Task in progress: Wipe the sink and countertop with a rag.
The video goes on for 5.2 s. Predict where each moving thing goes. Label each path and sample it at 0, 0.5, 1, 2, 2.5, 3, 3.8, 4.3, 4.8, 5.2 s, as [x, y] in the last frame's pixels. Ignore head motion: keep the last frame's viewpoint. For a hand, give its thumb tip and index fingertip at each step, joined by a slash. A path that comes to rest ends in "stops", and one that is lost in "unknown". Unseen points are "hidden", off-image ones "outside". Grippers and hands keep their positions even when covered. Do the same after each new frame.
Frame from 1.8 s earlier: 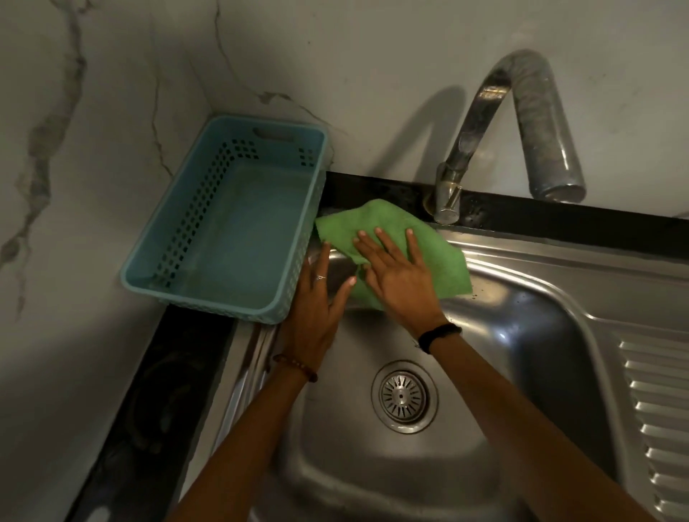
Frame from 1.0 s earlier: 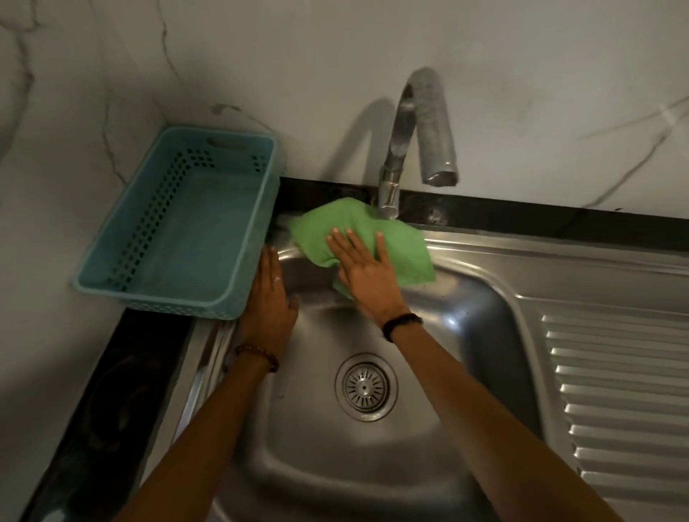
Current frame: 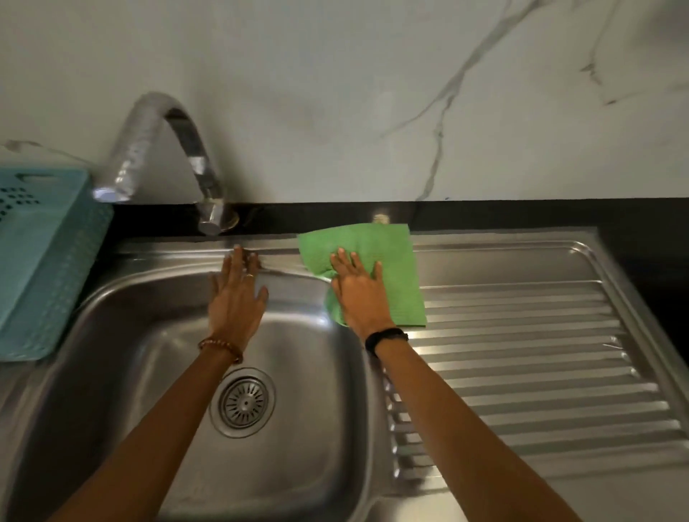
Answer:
green cleaning rag: [368, 271] [497, 276] [516, 276] [594, 290] [606, 304] [618, 328] [395, 304] [510, 323] [646, 357] [555, 353]
left hand: [264, 285]/[250, 248] [414, 302]/[374, 258] [447, 308]/[427, 262] [527, 329]/[513, 283] [536, 329]/[512, 284] [453, 378]/[391, 324] [423, 381]/[359, 342] [540, 398]/[478, 345] [558, 402]/[528, 356] [493, 450]/[387, 395]
right hand: [338, 275]/[333, 249] [452, 270]/[447, 250] [483, 279]/[474, 255] [552, 272]/[562, 248] [569, 287]/[582, 265] [577, 301]/[593, 284] [355, 325]/[345, 294] [481, 342]/[460, 317] [613, 361]/[594, 323] [503, 344]/[494, 312]

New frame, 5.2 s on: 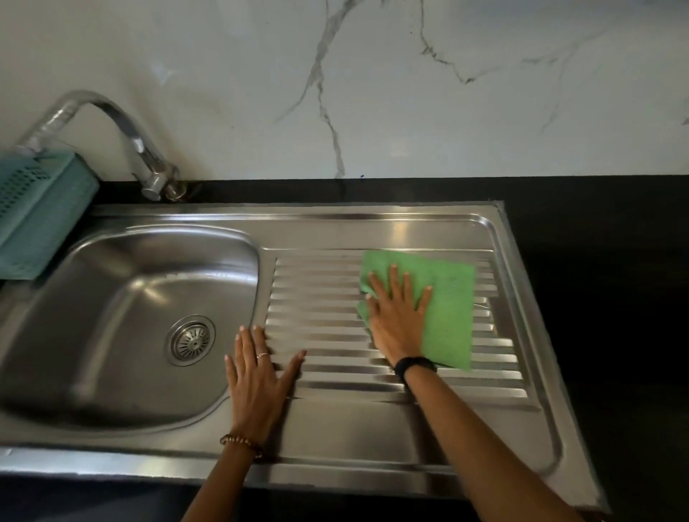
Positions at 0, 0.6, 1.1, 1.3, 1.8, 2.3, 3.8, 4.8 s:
green cleaning rag: [420, 307] [308, 296] [489, 312] [512, 336] [466, 325] [306, 298] [440, 340] [362, 335]
left hand: [300, 357]/[254, 323] [297, 356]/[243, 323] [391, 368]/[379, 327] [389, 367]/[377, 327] [300, 383]/[272, 329] [291, 381]/[236, 335] [291, 391]/[253, 338] [318, 403]/[269, 346]
right hand: [371, 296]/[373, 270] [270, 316]/[262, 291] [456, 313]/[454, 282] [470, 337]/[473, 303] [415, 314]/[419, 287] [264, 319]/[259, 294] [379, 328]/[399, 295] [317, 352]/[312, 322]

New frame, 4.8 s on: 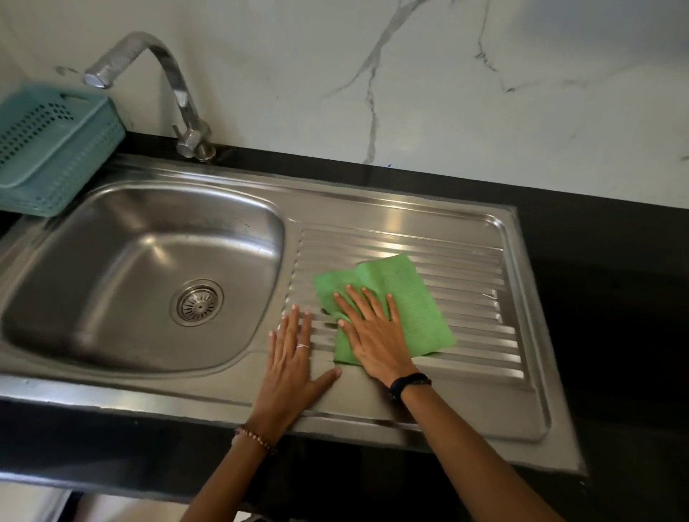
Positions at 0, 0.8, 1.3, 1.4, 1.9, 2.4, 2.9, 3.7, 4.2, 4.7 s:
green cleaning rag: [384, 309] [516, 355] [334, 308] [321, 311] [445, 341] [522, 381] [338, 321] [537, 381] [494, 423] [413, 427]
left hand: [342, 365]/[302, 307] [359, 391]/[338, 330] [299, 371]/[255, 324] [301, 377]/[253, 324] [353, 405]/[317, 338] [384, 417]/[368, 357] [278, 383]/[254, 344] [405, 402]/[403, 360] [343, 392]/[331, 346] [279, 402]/[261, 349]
right hand: [342, 320]/[337, 293] [463, 332]/[474, 306] [281, 317]/[280, 287] [271, 334]/[265, 304] [403, 351]/[394, 321] [470, 375]/[477, 342] [293, 345]/[282, 315] [492, 383]/[493, 350] [440, 441]/[431, 403] [392, 445]/[387, 381]

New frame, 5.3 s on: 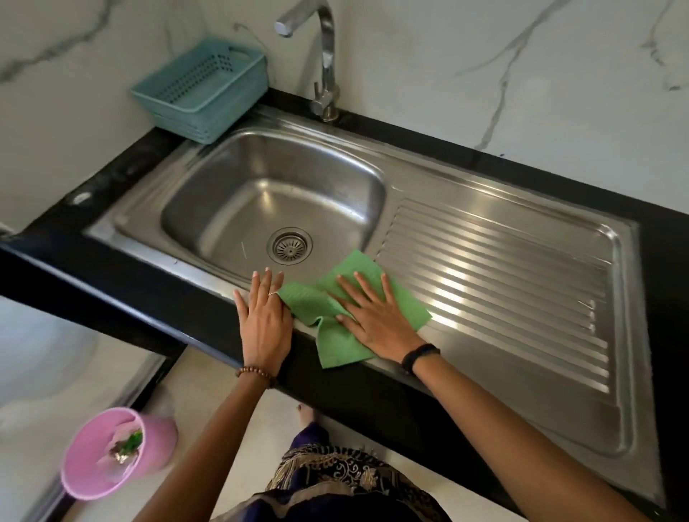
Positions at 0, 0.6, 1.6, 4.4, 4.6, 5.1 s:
green cleaning rag: [350, 309] [377, 339] [241, 299] [198, 252] [256, 283] [209, 260]
left hand: [284, 299]/[279, 271] [244, 296]/[240, 275] [144, 238]/[157, 224] [179, 200]/[197, 187] [182, 216]/[205, 207] [184, 218]/[203, 207]
right hand: [338, 316]/[329, 288] [357, 349]/[348, 310] [215, 288]/[237, 266] [194, 243]/[205, 254] [248, 269]/[263, 286] [199, 243]/[221, 258]

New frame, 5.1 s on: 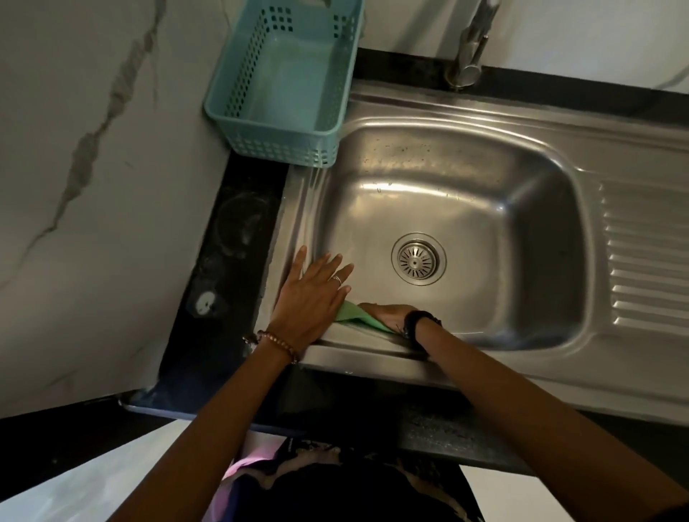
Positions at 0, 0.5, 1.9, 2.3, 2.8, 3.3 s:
green cleaning rag: [364, 316] [507, 345] [536, 277] [548, 238] [547, 210] [482, 173]
left hand: [347, 286]/[351, 259] [424, 320]/[420, 308] [538, 330]/[514, 321] [582, 322]/[556, 304] [585, 304]/[550, 268] [390, 245]/[385, 203]
right hand: [353, 303]/[364, 305] [482, 328]/[488, 323] [524, 289]/[531, 280] [538, 254]/[546, 249] [538, 232]/[526, 200] [486, 181]/[453, 169]

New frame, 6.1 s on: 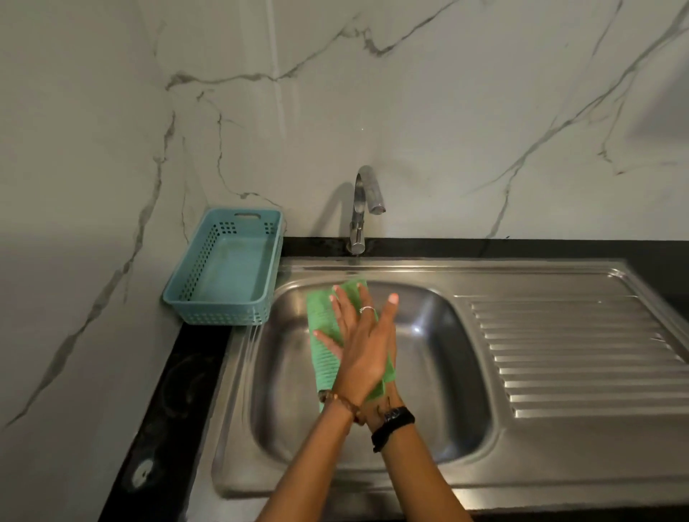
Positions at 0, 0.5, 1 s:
green cleaning rag: [344, 339] [367, 339] [292, 287]
left hand: [394, 298]/[363, 277] [328, 308]/[366, 314] [271, 296]/[263, 248]

